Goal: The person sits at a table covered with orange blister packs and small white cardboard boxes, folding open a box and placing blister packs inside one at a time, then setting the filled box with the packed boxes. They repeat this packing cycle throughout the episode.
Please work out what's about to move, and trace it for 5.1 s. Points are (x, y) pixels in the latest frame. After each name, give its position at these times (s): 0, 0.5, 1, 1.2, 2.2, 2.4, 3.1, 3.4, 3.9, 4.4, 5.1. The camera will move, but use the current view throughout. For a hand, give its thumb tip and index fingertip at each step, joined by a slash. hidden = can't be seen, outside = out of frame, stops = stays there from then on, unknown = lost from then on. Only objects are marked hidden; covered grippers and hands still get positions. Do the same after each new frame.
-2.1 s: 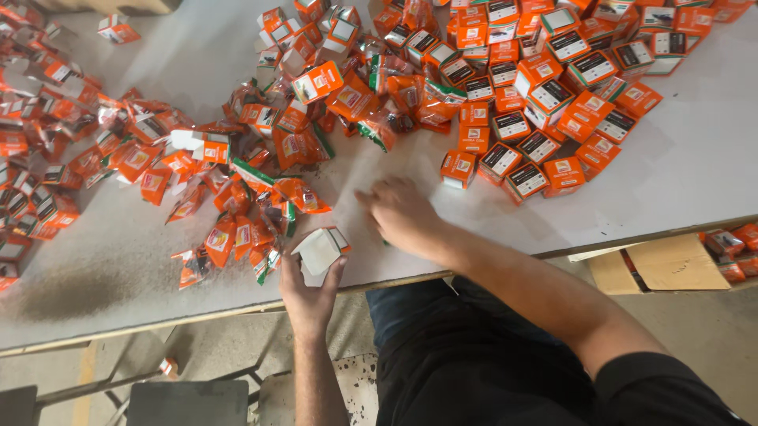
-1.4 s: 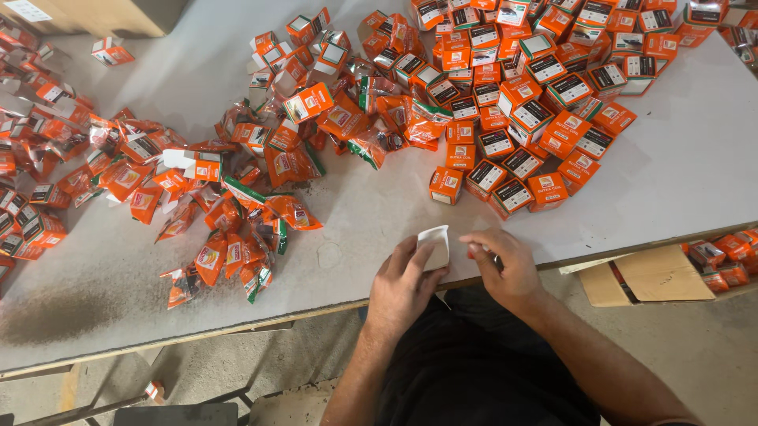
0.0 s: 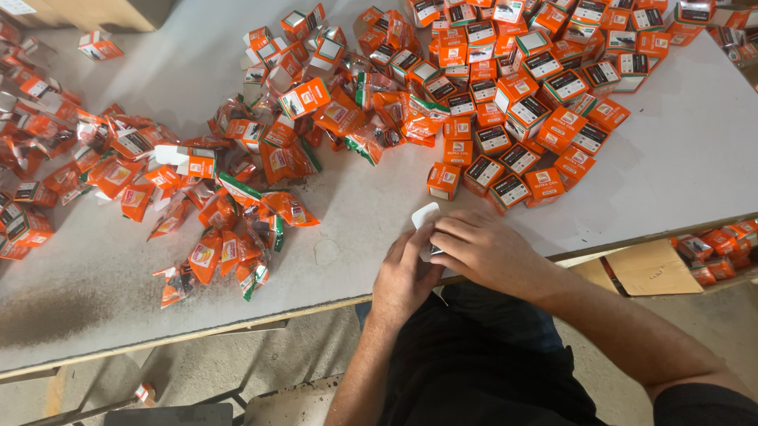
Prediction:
small orange and white box: (428, 234) (432, 240) (435, 237) (441, 235) (442, 254) (444, 259) (444, 252) (533, 149) (539, 143) stops
orange plastic blister pack: (370, 140) (370, 140) (370, 140) (370, 140) (370, 140) (370, 140) (370, 140) (370, 140) (445, 224) (438, 261) (477, 260)
small orange and white box: (304, 97) (304, 97) (304, 97) (304, 97) (304, 97) (304, 97) (304, 97) (304, 97) (304, 97) (297, 89) (414, 251)
left hand: (439, 267)/(428, 225) (447, 263)/(428, 230) (431, 271)/(434, 245) (439, 262)/(440, 247) (439, 272)/(417, 239) (435, 272)/(425, 242) (436, 279)/(441, 264) (387, 228)/(396, 201) (413, 250)/(422, 237) (307, 96)/(317, 61) (396, 271)/(406, 261)
right hand: (435, 264)/(435, 238) (451, 255)/(439, 241) (435, 273)/(434, 228) (455, 256)/(455, 218) (444, 273)/(437, 243) (447, 274)/(440, 247) (452, 278)/(445, 260) (529, 174)/(538, 156) (425, 242)/(429, 196) (420, 290)/(419, 251) (458, 272)/(449, 246)

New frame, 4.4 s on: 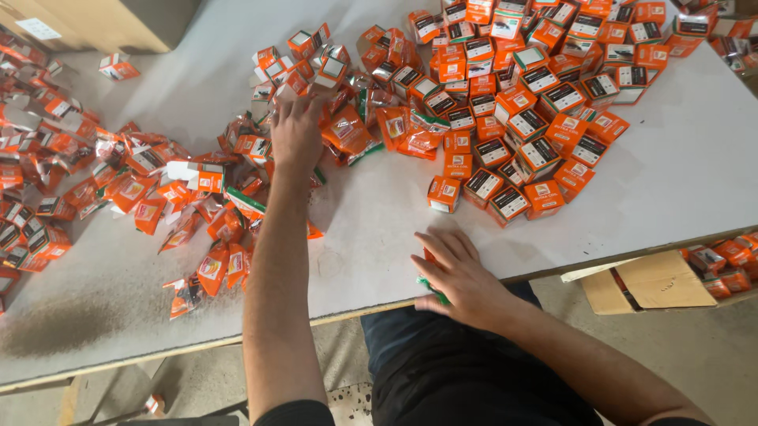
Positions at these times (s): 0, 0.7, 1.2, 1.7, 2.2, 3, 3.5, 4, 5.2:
orange plastic blister pack: (432, 275) (465, 277) (460, 261) (455, 264) (463, 244) (434, 259) (447, 258) hidden hidden
small orange and white box: (302, 106) (415, 263) (427, 272) (420, 265) (430, 253) (432, 257) (444, 256) (445, 265) (570, 162)
left hand: (312, 113)/(321, 79) (398, 283)/(407, 273) (404, 289)/(409, 273) (436, 278)/(408, 275) (447, 276)/(420, 241) (444, 277)/(413, 249) (438, 283)/(443, 259) (438, 280)/(423, 277) (368, 148)/(359, 118)
right hand: (422, 302)/(421, 263) (461, 283)/(451, 258) (441, 255)/(445, 249) (435, 269)/(446, 247) (468, 267)/(458, 246) (447, 271)/(438, 249) (455, 277)/(460, 238) (453, 292)/(450, 264) (579, 182)/(585, 152)

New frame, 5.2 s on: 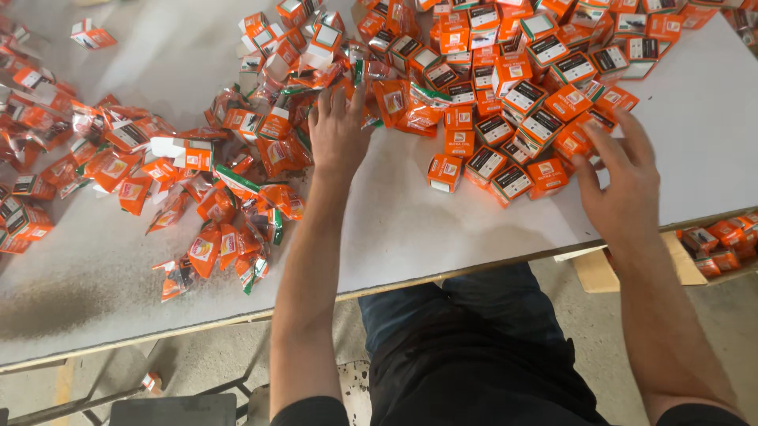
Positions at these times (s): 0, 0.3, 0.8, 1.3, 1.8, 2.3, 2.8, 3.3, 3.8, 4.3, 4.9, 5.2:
orange plastic blister pack: (341, 93) (398, 176) (449, 243) (448, 246) (447, 248) (468, 251) (460, 239) (448, 238) (437, 237) (444, 230) hidden hidden
small orange and white box: (323, 41) (323, 41) (326, 43) (383, 184) (420, 230) (429, 246) (426, 226) (425, 231) (433, 230) (439, 226) (436, 238) (433, 237)
left hand: (364, 124)/(355, 92) (394, 182)/(386, 162) (339, 58)/(322, 31) (388, 184)/(387, 155) (441, 272)/(431, 231) (409, 274)/(417, 249) (432, 251)/(414, 222) (434, 255)/(421, 220) (445, 253)/(429, 226) (440, 253)/(436, 231) (435, 256)/(416, 237) (439, 255)/(415, 237)
right hand: (583, 161)/(591, 130) (521, 224)/(523, 195) (447, 236)/(436, 219) (450, 230)/(437, 214) (428, 254)/(425, 224) (447, 245)/(444, 232) (450, 261)/(456, 226) (441, 253)/(424, 232) (443, 235)/(438, 220) (446, 247)/(452, 211) (448, 255)/(433, 236) (439, 249)/(431, 233)

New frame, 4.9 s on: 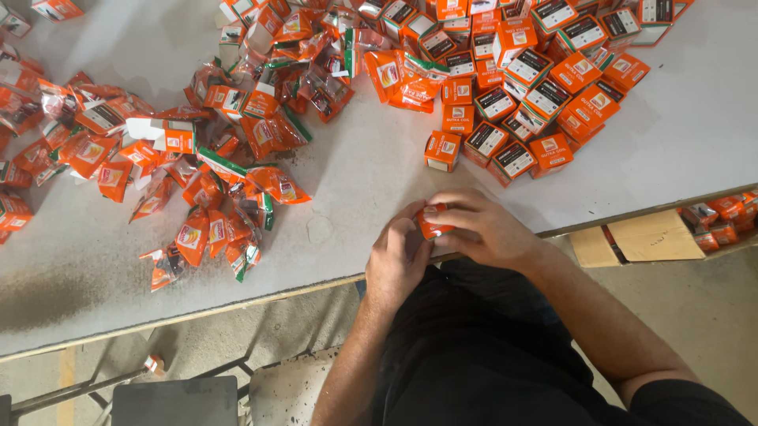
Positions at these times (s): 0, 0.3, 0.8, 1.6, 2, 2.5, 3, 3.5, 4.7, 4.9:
small orange and white box: (434, 221) (431, 220) (480, 178) (504, 104) (501, 102) (505, 109) stops
orange plastic blister pack: hidden hidden hidden hidden hidden hidden hidden hidden (532, 64) (509, 113)
orange plastic blister pack: hidden hidden hidden hidden (373, 75) (389, 67) stops
left hand: (433, 238)/(413, 219) (437, 237)/(412, 220) (393, 167)/(392, 132) outside (320, 44)/(312, 23) (375, 117)/(370, 82) (436, 13)/outside outside outside outside
right hand: (446, 237)/(430, 218) (437, 231)/(428, 215) (479, 198)/(475, 188) (505, 147)/(509, 115) (506, 143)/(510, 116) (507, 144)/(510, 115) (509, 146)/(512, 115) (541, 180)/(550, 148) (507, 70)/(512, 78) (498, 97)/(476, 65)

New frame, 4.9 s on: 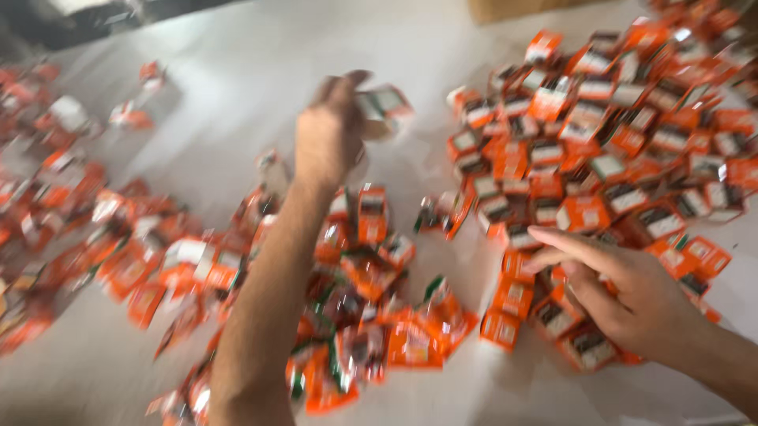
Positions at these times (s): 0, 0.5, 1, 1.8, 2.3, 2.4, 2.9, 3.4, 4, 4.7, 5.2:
orange plastic blister pack: (578, 286) (520, 397) (537, 402) (507, 401) (504, 395) (502, 398) hidden hidden hidden hidden hidden
small orange and white box: (384, 109) (496, 405) (503, 412) (493, 385) (500, 391) (503, 397) (504, 387) (506, 384) (508, 403) (624, 330) (635, 248)
heap of orange boxes: (592, 178) (592, 178) (592, 178) (592, 178) (592, 178) (592, 178) (592, 178) (592, 178) (592, 178) (586, 208) (601, 168)
left hand: (362, 117)/(362, 82) outside outside (498, 421)/(477, 363) (509, 423)/(494, 380) (509, 424)/(493, 384) outside/(503, 401) (505, 417)/(510, 397) (503, 420)/(481, 399) (560, 397)/(533, 301) (600, 300)/(580, 210)
right hand: (570, 273)/(542, 235) (500, 399)/(497, 359) (515, 390)/(514, 370) outside (513, 395)/(510, 382) (508, 392)/(507, 379) (507, 411)/(504, 379) (518, 400)/(514, 383) (511, 407)/(506, 387) (599, 348)/(618, 324) (583, 252)/(640, 190)

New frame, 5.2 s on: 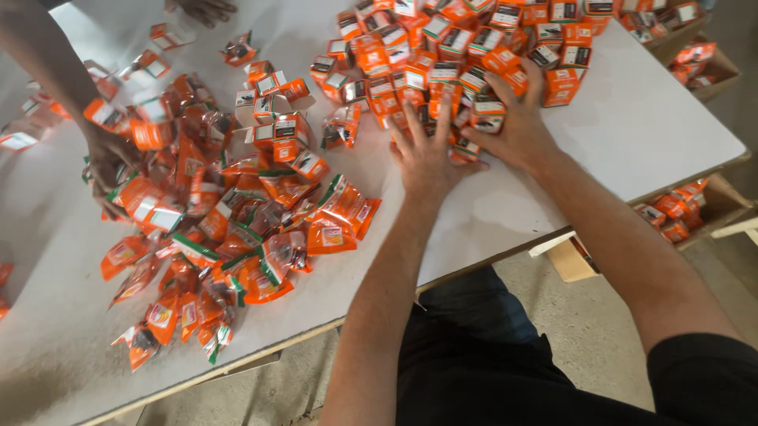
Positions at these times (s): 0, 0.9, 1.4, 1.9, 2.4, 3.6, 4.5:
orange plastic blister pack: (341, 127) (340, 150) (400, 189) (464, 230) (446, 231) (416, 250) (415, 248)
small orange and white box: (309, 166) hidden hidden (407, 235) (417, 249) (413, 246) (413, 241)
heap of orange boxes: (464, 59) (425, 67) stops
left hand: (486, 174)/(448, 97) (340, 101)/(340, 61) (353, 165)/(332, 149) (411, 267)/(415, 228) (404, 280)/(401, 263) (429, 263)/(411, 242) (423, 268)/(412, 249)
right hand: (460, 134)/(485, 66) (336, 159)/(320, 132) (413, 218)/(409, 208) (442, 230)/(441, 213) (434, 236)/(431, 223) (424, 255)/(412, 238) (428, 253)/(414, 241)

